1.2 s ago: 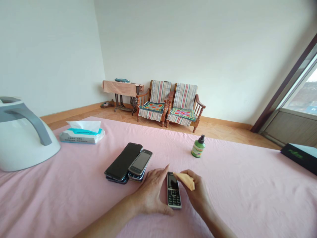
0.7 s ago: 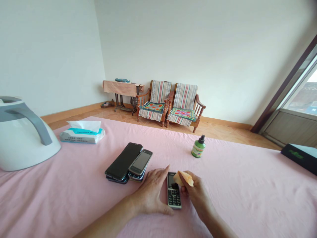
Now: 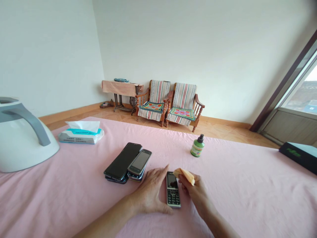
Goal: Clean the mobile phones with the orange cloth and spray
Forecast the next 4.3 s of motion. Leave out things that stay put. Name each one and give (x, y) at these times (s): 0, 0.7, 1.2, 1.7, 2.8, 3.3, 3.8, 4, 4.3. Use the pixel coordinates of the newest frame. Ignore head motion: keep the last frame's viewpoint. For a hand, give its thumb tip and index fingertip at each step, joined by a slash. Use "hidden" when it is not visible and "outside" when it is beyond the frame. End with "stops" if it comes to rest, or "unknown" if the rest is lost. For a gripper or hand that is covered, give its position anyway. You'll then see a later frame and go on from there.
orange cloth: (185, 175) (172, 188) (175, 185) (178, 188) (176, 181) (173, 180) (180, 199) (178, 182) (181, 198)
right hand: (179, 174)/(178, 181) (181, 191)/(171, 185) (178, 185)/(171, 189) (180, 184)/(172, 187) (178, 179)/(168, 178) (178, 178)/(168, 176) (177, 193)/(170, 193) (176, 182)/(171, 184) (176, 192)/(173, 197)

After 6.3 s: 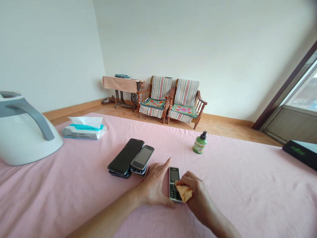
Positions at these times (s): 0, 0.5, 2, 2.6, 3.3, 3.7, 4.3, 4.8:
orange cloth: (184, 192) (180, 190) (183, 189) (178, 189) (179, 190) (179, 189) (179, 190) (190, 187)
right hand: (184, 191)/(176, 191) (184, 190)/(175, 191) (184, 190)/(175, 189) (183, 190)/(175, 191) (183, 191)/(174, 190) (181, 190)/(173, 189) (183, 191)/(172, 190) (187, 186)/(179, 186)

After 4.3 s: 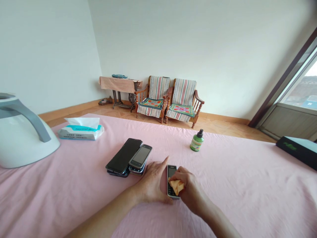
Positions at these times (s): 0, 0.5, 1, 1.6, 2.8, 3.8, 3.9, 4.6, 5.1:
orange cloth: (177, 186) (187, 184) (185, 187) (185, 188) (178, 191) (200, 196) (203, 194) (210, 185) (208, 186)
green spray bottle: (197, 142) (197, 142) (197, 142) (197, 142) (197, 142) (197, 142) (197, 142) (190, 142) (186, 143)
left hand: (172, 203)/(170, 157) (173, 206)/(169, 157) (173, 204)/(170, 157) (173, 205)/(169, 157) (172, 204)/(170, 157) (189, 167)/(184, 146) (193, 161)/(188, 144) unknown
right hand: (180, 188)/(170, 187) (184, 183)/(177, 183) (184, 187)/(175, 187) (186, 189)/(175, 189) (178, 191)/(169, 191) (190, 187)/(191, 196) (192, 186)/(192, 194) (203, 179)/(201, 184) (202, 179)/(199, 185)

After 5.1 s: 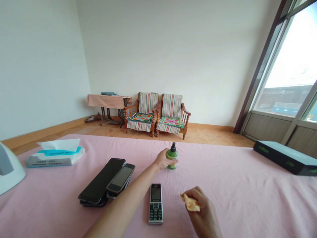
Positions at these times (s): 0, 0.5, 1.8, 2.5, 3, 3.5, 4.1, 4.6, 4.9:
orange cloth: (191, 204) (189, 205) (189, 205) (179, 215) (160, 212) (158, 215) (163, 222) (165, 221) (162, 221)
left hand: (175, 154)/(175, 152) (172, 159)/(172, 156) (173, 155)/(170, 150) (157, 228)/(156, 181) (155, 231)/(157, 188) (153, 233)/(158, 187) (154, 235)/(158, 187) stops
right hand: (185, 197)/(183, 204) (184, 201)/(181, 206) (185, 202)/(181, 205) (178, 214)/(171, 213) (164, 213)/(153, 213) (160, 215)/(154, 221) (161, 220)/(152, 226) (165, 220)/(155, 226) (164, 222)/(155, 229)

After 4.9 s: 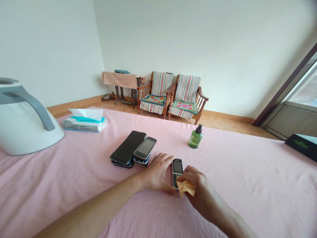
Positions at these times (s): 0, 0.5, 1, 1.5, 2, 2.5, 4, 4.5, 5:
orange cloth: (186, 188) (183, 188) (183, 188) (187, 187) (184, 188) (200, 177) (191, 192) (188, 191) (183, 191)
right hand: (187, 188)/(180, 192) (185, 187)/(178, 194) (185, 187)/(178, 192) (186, 187)/(178, 190) (187, 188)/(180, 192) (201, 182)/(193, 180) (193, 192)/(184, 196) (188, 191)/(181, 196) (185, 190)/(177, 195)

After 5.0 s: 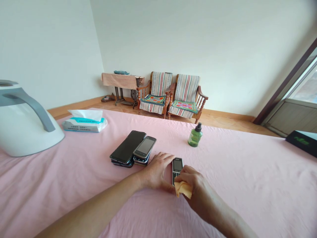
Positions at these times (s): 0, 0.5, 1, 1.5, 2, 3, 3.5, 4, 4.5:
orange cloth: (183, 189) (183, 187) (183, 189) (194, 184) (191, 188) (196, 188) (188, 192) (187, 192) (182, 193)
right hand: (185, 188)/(177, 193) (183, 187)/(176, 194) (184, 187)/(177, 192) (194, 184)/(187, 187) (191, 189)/(182, 191) (196, 189)/(187, 191) (190, 191)/(181, 195) (188, 191)/(179, 196) (187, 192)/(175, 195)

